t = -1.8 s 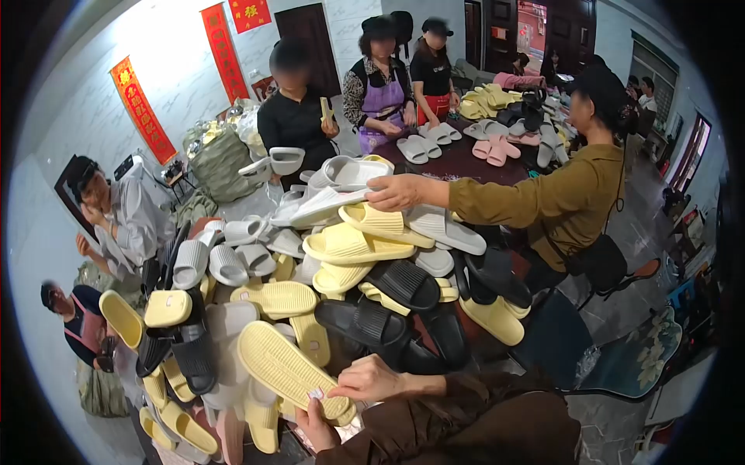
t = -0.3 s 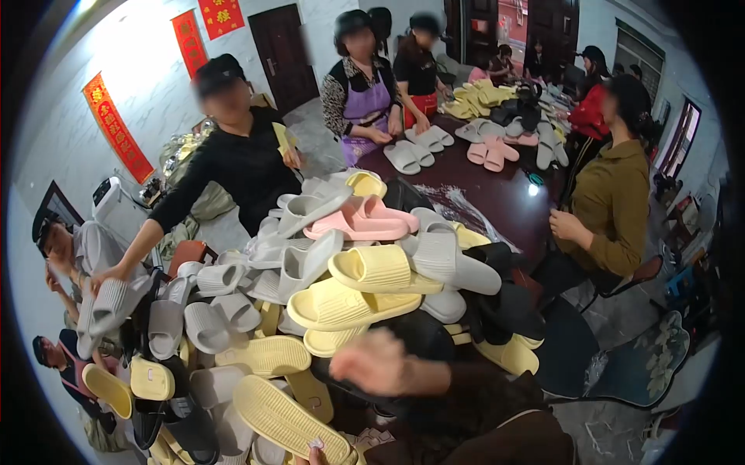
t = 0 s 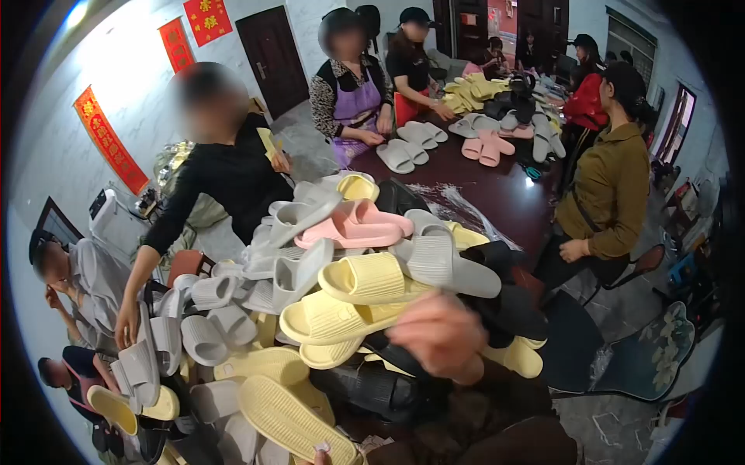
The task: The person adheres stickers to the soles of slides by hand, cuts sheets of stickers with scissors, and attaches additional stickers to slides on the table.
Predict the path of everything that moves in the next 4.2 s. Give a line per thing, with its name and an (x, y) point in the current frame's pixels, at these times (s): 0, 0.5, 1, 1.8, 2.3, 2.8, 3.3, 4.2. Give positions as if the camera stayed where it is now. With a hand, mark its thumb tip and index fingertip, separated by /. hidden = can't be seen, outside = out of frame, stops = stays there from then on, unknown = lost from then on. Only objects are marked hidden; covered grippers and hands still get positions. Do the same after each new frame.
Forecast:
yellow slide sandal: (293, 423) (306, 450) outside outside (309, 422) (291, 374) (289, 371) outside
yellow slide sandal: hidden hidden hidden hidden hidden hidden (267, 393) outside
left hand: (329, 430)/(317, 417) outside/(320, 461) outside outside (333, 455)/(331, 445) (328, 408)/(321, 398) (312, 388)/(304, 379) outside
right hand: (399, 333)/(396, 331) (446, 450)/(453, 439) (436, 464)/(435, 462) outside (354, 455)/(345, 446) (333, 405)/(328, 397) (330, 400)/(329, 394) outside

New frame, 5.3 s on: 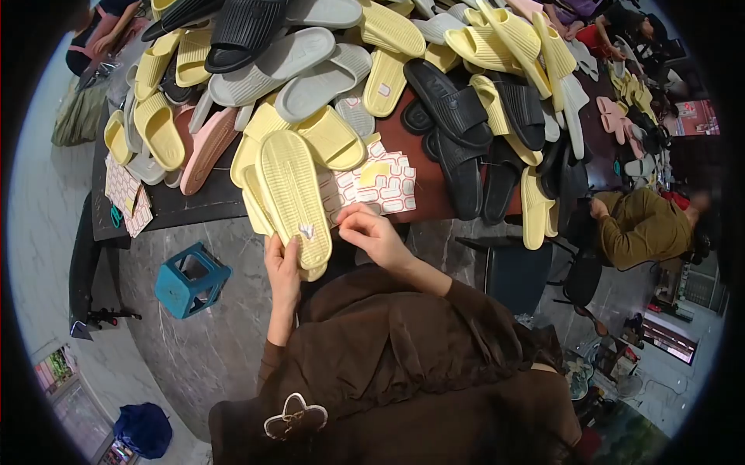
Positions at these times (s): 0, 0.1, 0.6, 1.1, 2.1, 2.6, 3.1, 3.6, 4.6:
yellow slide sandal: (294, 198) (288, 194) (321, 159) (328, 192) (420, 97) (443, 81) stops
yellow slide sandal: (260, 203) (252, 200) (282, 167) (284, 187) (386, 97) (402, 77) stops
small yellow-backed sticker sheet: (374, 174) (374, 174) (374, 174) (374, 174) (426, 168) (434, 134) (447, 130) (457, 128) (444, 97)
left hand: (297, 238)/(298, 227) (289, 234)/(290, 222) (312, 213)/(315, 200) (317, 237)/(311, 224) (394, 125)/(398, 107) (402, 130)/(401, 118) (411, 119)/(415, 117) (425, 136)/(425, 130) (418, 125)/(421, 109)
right hand: (344, 232)/(344, 235) (357, 227)/(354, 229) (334, 252)/(324, 243) (385, 182)/(384, 164) (415, 184)/(423, 162) (417, 147)/(432, 118) (436, 124)/(426, 114) (458, 124)/(461, 111) (439, 122)/(443, 111)

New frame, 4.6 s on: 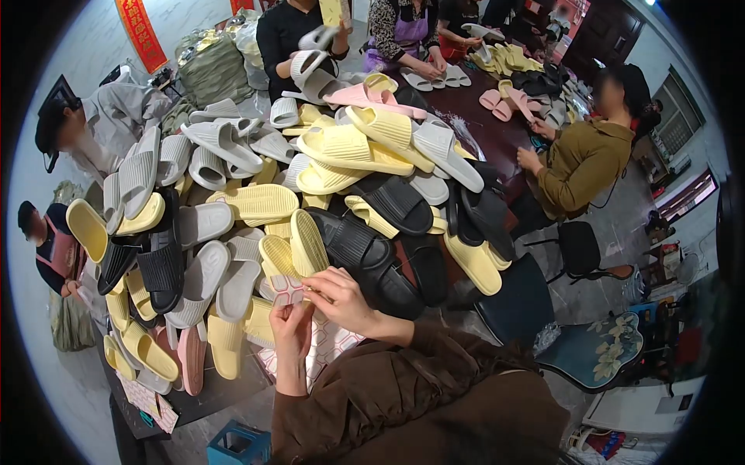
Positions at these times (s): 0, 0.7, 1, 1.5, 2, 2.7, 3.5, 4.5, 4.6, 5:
yellow slide sandal: (309, 242) (309, 242) (309, 242) (309, 242) (309, 242) (309, 242) (309, 242) (309, 242) (309, 242) (314, 267)
yellow slide sandal: (277, 258) (277, 258) (277, 258) (277, 258) (277, 258) (285, 275) (282, 295) (286, 295) stops
small yellow-backed sticker sheet: (289, 289) (275, 279) (282, 287) (293, 296) (322, 351) (314, 355) stops
left hand: (298, 306)/(295, 290) (290, 288)/(286, 289) (295, 292)/(292, 299) (301, 305)/(300, 306) (311, 341)/(310, 339) (295, 289)/(287, 288) (291, 302)/(290, 298) (299, 298)/(292, 296) stops
right hand: (310, 294)/(307, 284) (304, 288)/(301, 279) (305, 290)/(305, 285) (314, 295)/(313, 290) (348, 267)/(344, 270) (322, 282)/(320, 285) (301, 303)/(300, 299) (344, 281)/(349, 252) (342, 281)/(348, 250) (337, 287)/(336, 256)

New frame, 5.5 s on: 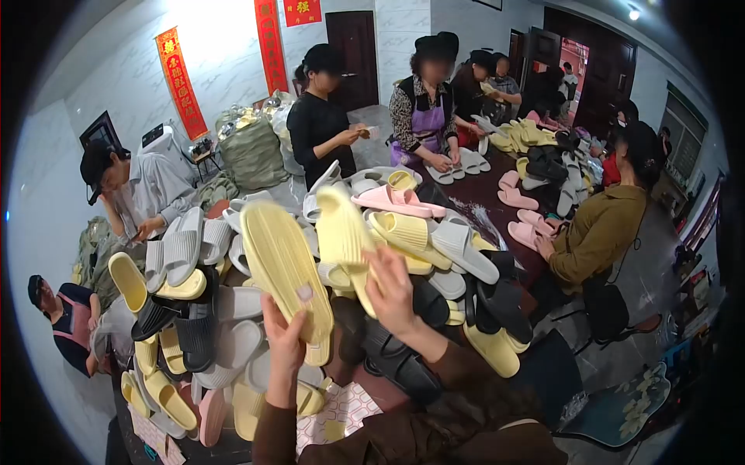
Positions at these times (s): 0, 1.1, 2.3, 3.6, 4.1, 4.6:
yellow slide sandal: (347, 244) (153, 368) (166, 375) stops
yellow slide sandal: (285, 277) (143, 385) (160, 398) stops
yellow slide sandal: (396, 253) (396, 253) (364, 243) (336, 216) (282, 249) (298, 257)
yellow slide sandal: (407, 236) (407, 236) (396, 227) (388, 295) (355, 260) (373, 252)
left hand: (303, 312)/(285, 287) (170, 384)/(156, 388) (279, 380)/(273, 361) (316, 290)/(328, 278) (288, 298)/(305, 282) (298, 319)/(316, 295)
right hand: (371, 277)/(366, 254) (164, 380)/(151, 372) (400, 270)/(407, 224) (373, 248)/(361, 251) (358, 264)/(348, 262) (381, 260)/(375, 254)

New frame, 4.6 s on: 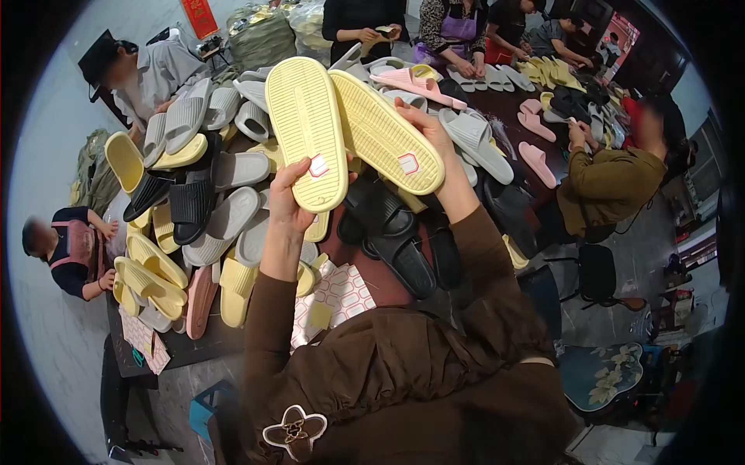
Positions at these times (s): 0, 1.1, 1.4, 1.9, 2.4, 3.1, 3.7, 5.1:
yellow slide sandal: (306, 134) (254, 254) (237, 332) (190, 394) (182, 389) (184, 350) (201, 331) (225, 253)
yellow slide sandal: (387, 131) (267, 209) (228, 289) (192, 358) (184, 354) (191, 315) (204, 299) (250, 216)
left hand: (305, 159)/(328, 139) (291, 278)/(282, 252) (273, 340)/(269, 309) (224, 392)/(214, 357) (206, 388)/(191, 363) (215, 354)/(209, 325) (248, 353)/(241, 327) (262, 295)/(258, 264)
right hand: (404, 110)/(398, 104) (294, 239)/(275, 216) (263, 317)/(234, 296) (171, 376)/(160, 375) (117, 357)/(133, 404) outside (592, 291)/(552, 345) (287, 244)/(279, 220)

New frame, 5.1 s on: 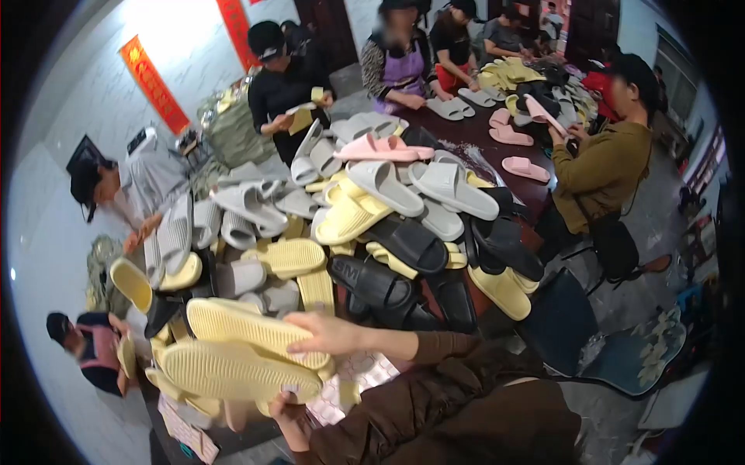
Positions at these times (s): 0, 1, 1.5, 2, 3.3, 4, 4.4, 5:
yellow slide sandal: (239, 372) (159, 396) (165, 390) stops
yellow slide sandal: (254, 330) (179, 388) (189, 388) stops
narrow strip of stickers: hidden (337, 342) (337, 342) (337, 342) (345, 347) (337, 328) (343, 315) (330, 293)
large sheet of red-bordered stickers: (355, 381) (336, 390) (348, 383) (350, 380) (365, 374) stops
left hand: (283, 394)/(274, 367) (176, 406)/(171, 402) (184, 400)/(175, 396) (189, 410)/(171, 407) (384, 404)/(366, 374) (388, 375)/(369, 348) (384, 384)/(369, 358) (379, 359)/(361, 340)
right hand: (289, 354)/(279, 331) (341, 372)/(336, 364) (365, 379)/(359, 362) (357, 377)/(357, 355) (349, 332)/(347, 328) (343, 326)/(339, 315) (342, 316)/(345, 310) (327, 297)/(332, 293)

